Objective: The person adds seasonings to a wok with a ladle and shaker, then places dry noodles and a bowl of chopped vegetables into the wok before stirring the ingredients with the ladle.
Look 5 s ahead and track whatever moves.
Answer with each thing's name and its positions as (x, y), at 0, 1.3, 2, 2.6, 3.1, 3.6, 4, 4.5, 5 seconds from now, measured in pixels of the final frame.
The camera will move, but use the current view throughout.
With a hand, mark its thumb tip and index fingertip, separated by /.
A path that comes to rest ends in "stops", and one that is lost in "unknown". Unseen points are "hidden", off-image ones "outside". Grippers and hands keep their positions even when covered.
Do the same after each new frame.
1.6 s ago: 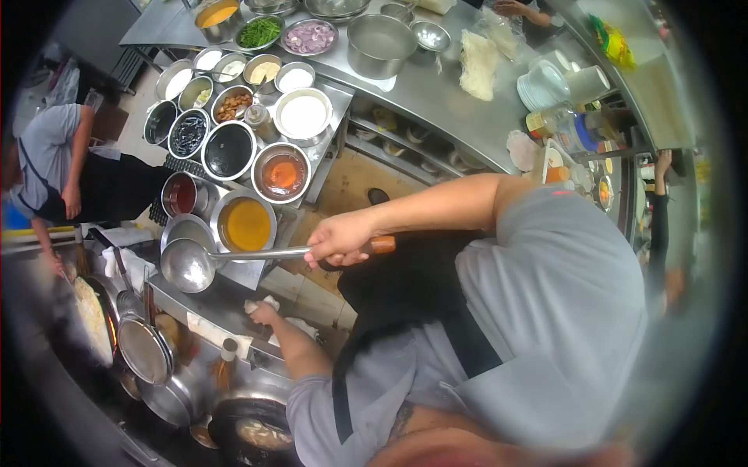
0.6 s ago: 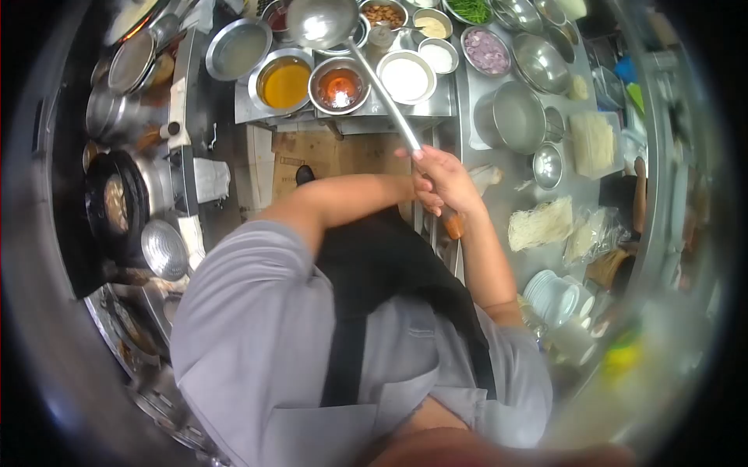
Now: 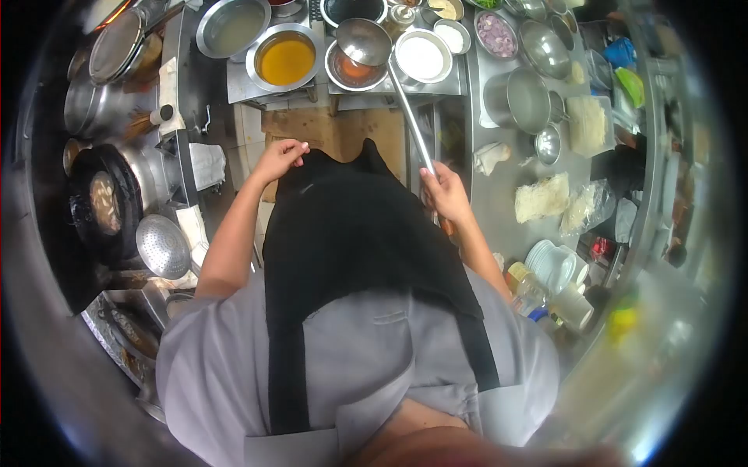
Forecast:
long steel ladle with wooden grip: (404, 105) (394, 56) (366, 59) (92, 210) (97, 188) outside outside outside outside
left hand: (306, 145)/(307, 154) (282, 165)/(285, 176) (275, 215)/(281, 219) (242, 198)/(250, 202) (250, 187)/(257, 191) (289, 156)/(295, 160) (300, 147)/(306, 151) (296, 157)/(302, 158) (304, 156)/(309, 158)
right hand: (424, 171)/(420, 175) (409, 102)/(399, 112) (406, 93)/(390, 108) (114, 215)/(128, 216) (120, 193)/(131, 179) (369, 41)/(361, 52) (388, 27)/(391, 35) (391, 30)/(391, 45) (400, 25)/(398, 38)

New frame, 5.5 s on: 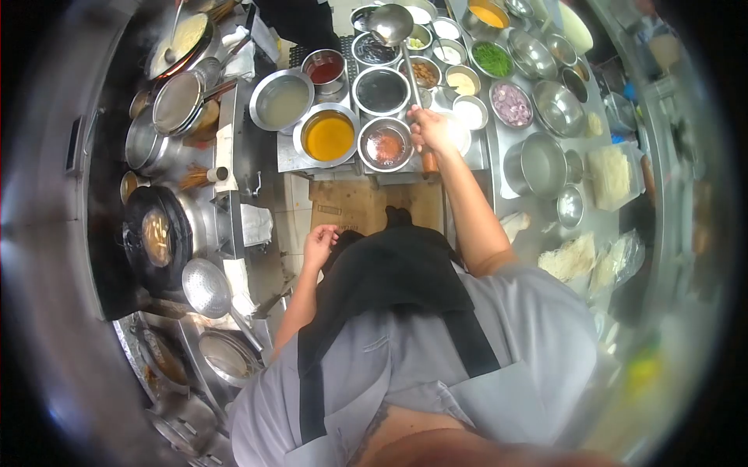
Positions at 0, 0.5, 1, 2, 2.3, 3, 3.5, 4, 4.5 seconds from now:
long steel ladle with wooden grip: (411, 77) (391, 75) (396, 79) (147, 247) (153, 248) (150, 255) (142, 241) (170, 164) (408, 29)
left hand: (330, 228)/(336, 229) (299, 235)/(305, 235) (301, 225)/(305, 226) (255, 268)/(261, 263) (249, 285)/(254, 281) (246, 284)/(251, 278) (253, 276)/(257, 270) (273, 249)/(279, 244) (371, 175)/(373, 172)
right hand: (414, 108)/(411, 117) (393, 108)/(394, 118) (396, 107)/(395, 114) (157, 246)/(166, 247) (164, 249)/(174, 243) (159, 254)/(170, 254) (158, 244)/(166, 235) (213, 176)/(216, 187) (415, 52)/(422, 63)

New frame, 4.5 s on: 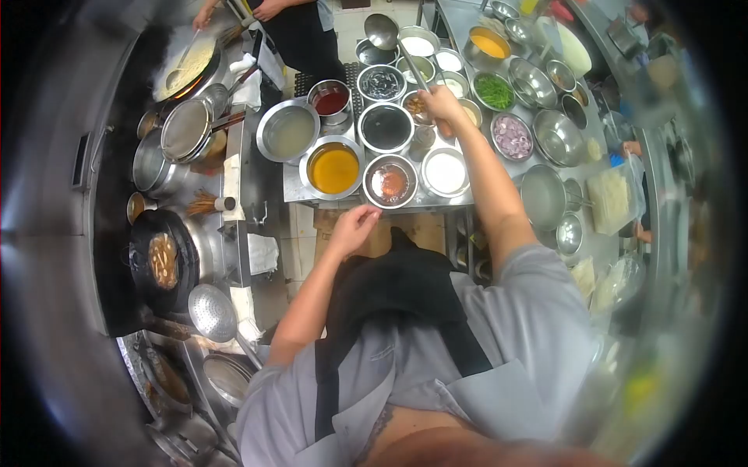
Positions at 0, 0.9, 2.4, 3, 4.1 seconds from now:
long steel ladle with wooden grip: (411, 67) (422, 71) (178, 244) (152, 271) (155, 291)
clear seasoning shaker: (423, 138) (426, 135) (231, 304) (157, 321) (153, 299)
left hand: (375, 215)/(377, 212) (435, 147)/(413, 130) (248, 299)/(221, 302) (165, 317)/(153, 321) (163, 298)/(157, 299)
right hand: (419, 90)/(425, 101) (432, 88)/(432, 99) (208, 246)/(218, 252) (172, 273)/(177, 275) (170, 289)/(174, 291)

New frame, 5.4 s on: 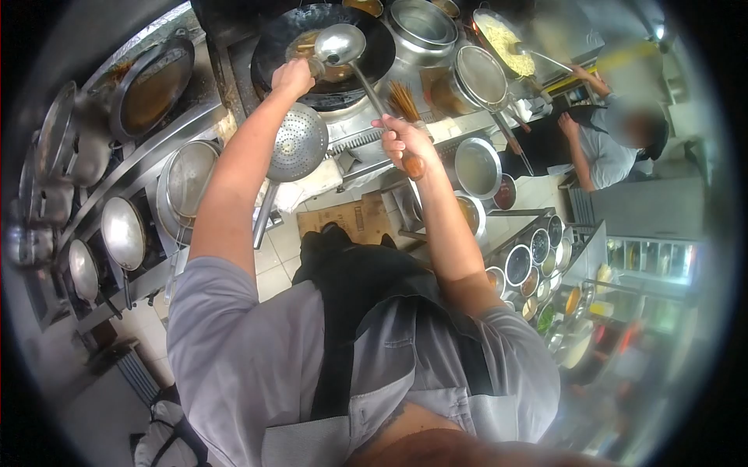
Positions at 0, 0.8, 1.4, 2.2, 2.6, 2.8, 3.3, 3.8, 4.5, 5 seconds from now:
long steel ladle with wooden grip: (369, 91) (372, 64) (371, 82) (375, 60) (401, 78) (462, 148) (555, 318) (556, 357) (576, 301) (561, 245)
clear seasoning shaker: (310, 67) (300, 108) (339, 190) (336, 208) (342, 207) (358, 202) (507, 276) (526, 297) (518, 296) (518, 296)
small metal spoon: hidden hidden hidden hidden hidden hidden (540, 316) (540, 316) (540, 316) (554, 305)
left hand: (310, 79)/(304, 71) (321, 119)/(298, 99) (361, 210)/(344, 177) (354, 224)/(338, 192) (360, 221)/(348, 189) (385, 225)/(378, 191) (515, 303)/(531, 282) (527, 313)/(538, 301) (573, 295)/(568, 290) (571, 242)/(564, 241)
right hand: (387, 118)/(377, 124) (377, 106)/(385, 107) (373, 107)/(378, 113) (372, 90)/(383, 94) (400, 117)/(401, 124) (419, 146)/(424, 154) (526, 355)/(524, 347) (527, 384)/(526, 378) (584, 322)/(571, 322) (557, 313)/(551, 313)

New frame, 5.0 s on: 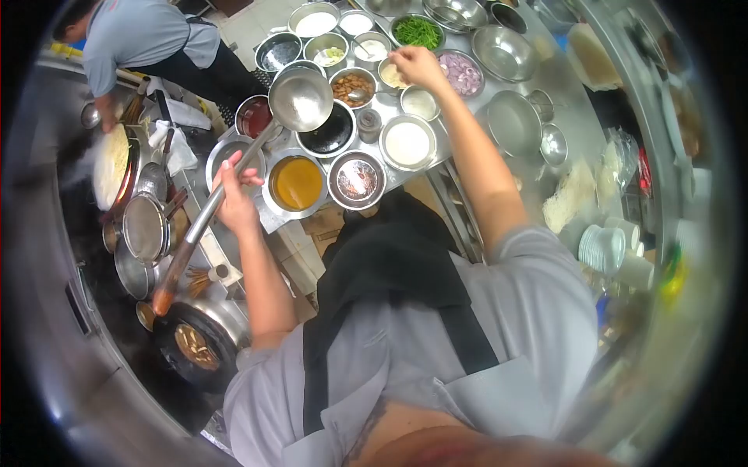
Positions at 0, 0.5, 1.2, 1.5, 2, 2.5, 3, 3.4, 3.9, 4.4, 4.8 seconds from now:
long steel ladle with wooden grip: (237, 173) (244, 178) (264, 144) (263, 134) (270, 121) (281, 99) (293, 82) (288, 103) (273, 143) (279, 122) (276, 128)
small metal spoon: (379, 58) (379, 51) (379, 43) (385, 39) (379, 50) (386, 48) (380, 30) (415, 62) (409, 79) (415, 77) (410, 81)
left hand: (223, 164)/(235, 155) (215, 194)/(232, 183) (234, 155)/(250, 149) (235, 145)/(249, 140) (245, 126)/(259, 123) (261, 98)/(273, 97) (288, 66)/(299, 69) (274, 96)/(285, 96) (251, 145)/(263, 141) (266, 117)/(280, 116) (267, 116)/(282, 114)
right hand: (390, 57)/(393, 62) (341, 40)/(348, 39) (388, 38)/(385, 37) (396, 38)/(394, 36) (390, 43)/(387, 45) (404, 42)/(401, 43) (402, 27)/(397, 26) (427, 58)/(426, 57) (428, 75)/(424, 76) (432, 71)/(430, 73) (426, 76)/(423, 77)

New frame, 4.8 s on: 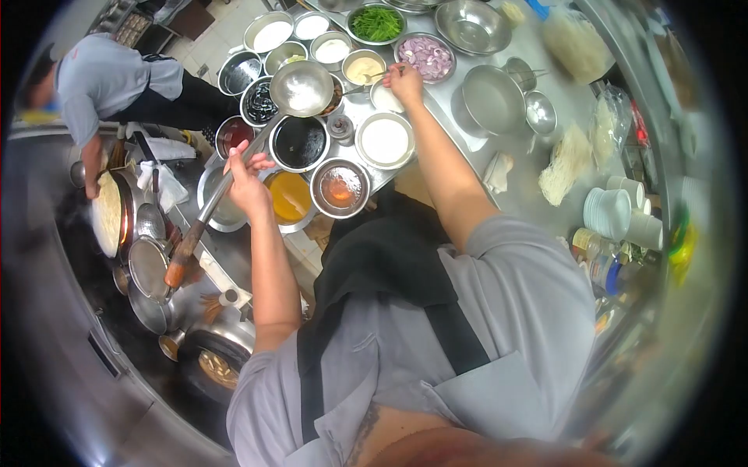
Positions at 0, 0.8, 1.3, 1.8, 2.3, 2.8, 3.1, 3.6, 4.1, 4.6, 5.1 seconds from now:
long steel ladle with wooden grip: (243, 160) (243, 156) (247, 142) (235, 176) (233, 185) (241, 156) (245, 156) (254, 264) (297, 371) (265, 419) (229, 396)
small metal spoon: (376, 75) (376, 71) (355, 55) (405, 100) (404, 100) (431, 80) (358, 63) hidden hidden hidden hidden
left hand: (231, 151)/(246, 144) (232, 147)/(247, 140) (250, 120)/(265, 115) (215, 181)/(227, 170) (216, 186)/(229, 176) (229, 150)/(246, 141) (241, 138)/(257, 130) (239, 269)/(250, 251) (286, 379)/(284, 359) (252, 410)/(242, 409) (323, 375)/(321, 368)
right hand: (391, 67)/(389, 68) (400, 66)/(396, 67) (370, 51)/(369, 49) (422, 100)/(420, 98) (429, 99)/(426, 99) (425, 72)/(423, 72) (361, 62)/(362, 57) (393, 90)/(392, 85) (332, 289)/(329, 286) (305, 436)/(303, 436) (233, 387)/(239, 383)

